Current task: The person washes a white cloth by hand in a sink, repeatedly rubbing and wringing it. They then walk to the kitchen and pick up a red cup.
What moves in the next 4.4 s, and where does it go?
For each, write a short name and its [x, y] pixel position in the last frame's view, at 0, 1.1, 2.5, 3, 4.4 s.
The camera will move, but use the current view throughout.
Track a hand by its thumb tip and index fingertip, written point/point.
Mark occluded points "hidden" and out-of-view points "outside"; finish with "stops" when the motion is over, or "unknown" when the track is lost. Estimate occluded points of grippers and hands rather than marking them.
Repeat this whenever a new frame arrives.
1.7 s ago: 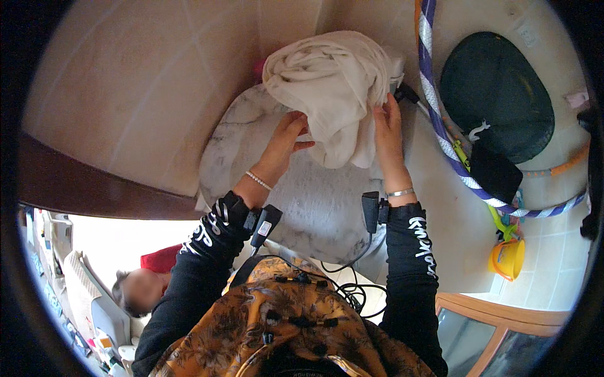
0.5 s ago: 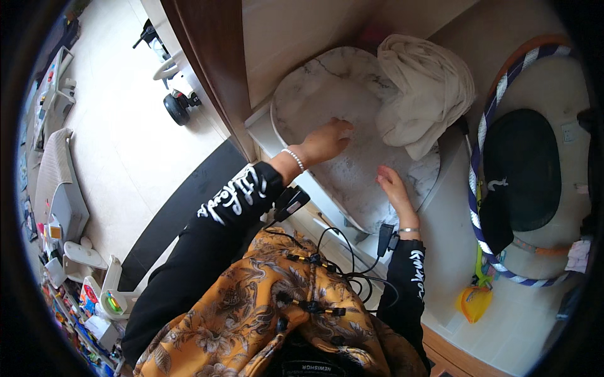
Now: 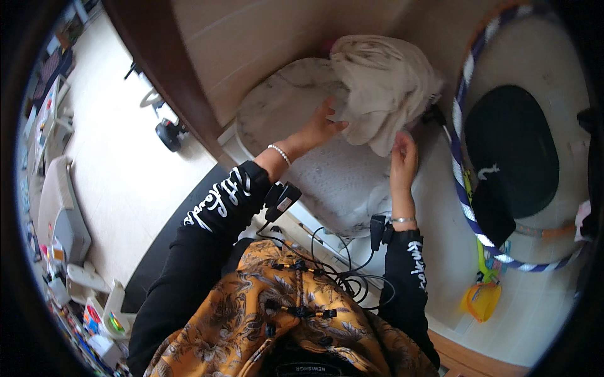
left hand: [343, 124]/[333, 101] [350, 122]/[343, 100] [69, 170]/[70, 164] [62, 103]/[64, 100] [62, 49]/[64, 47]
right hand: [389, 144]/[394, 132] [408, 119]/[419, 103] [80, 155]/[80, 155] [62, 103]/[62, 104] [78, 28]/[78, 29]

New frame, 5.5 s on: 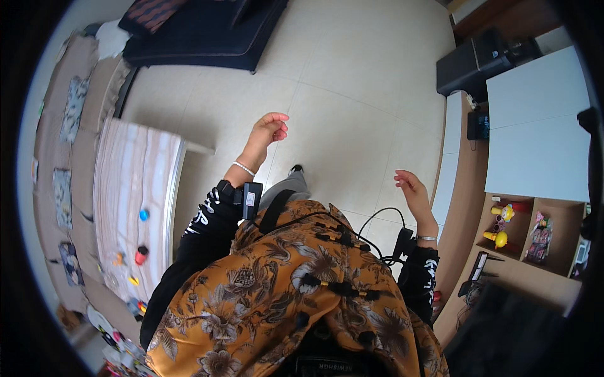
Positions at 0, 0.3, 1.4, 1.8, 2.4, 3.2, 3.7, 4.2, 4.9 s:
left hand: [279, 124]/[287, 119] [342, 26]/[349, 26] outside outside outside outside outside outside outside
right hand: [401, 180]/[396, 171] [446, 90]/[443, 88] outside outside outside outside outside outside outside

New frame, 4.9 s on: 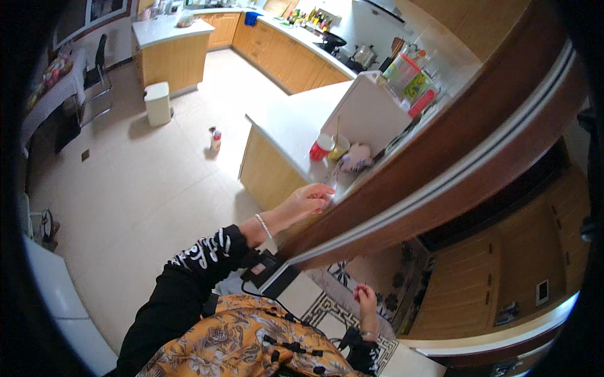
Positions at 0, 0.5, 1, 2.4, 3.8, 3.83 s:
left hand: [325, 203]/[333, 195] [403, 126]/[410, 119] [425, 129]/[430, 119] [382, 316]/[381, 321] [457, 371]/[457, 372] [459, 371]/[459, 372]
right hand: [359, 291]/[356, 288] [370, 306]/[370, 303] [353, 306]/[353, 304] outside unknown

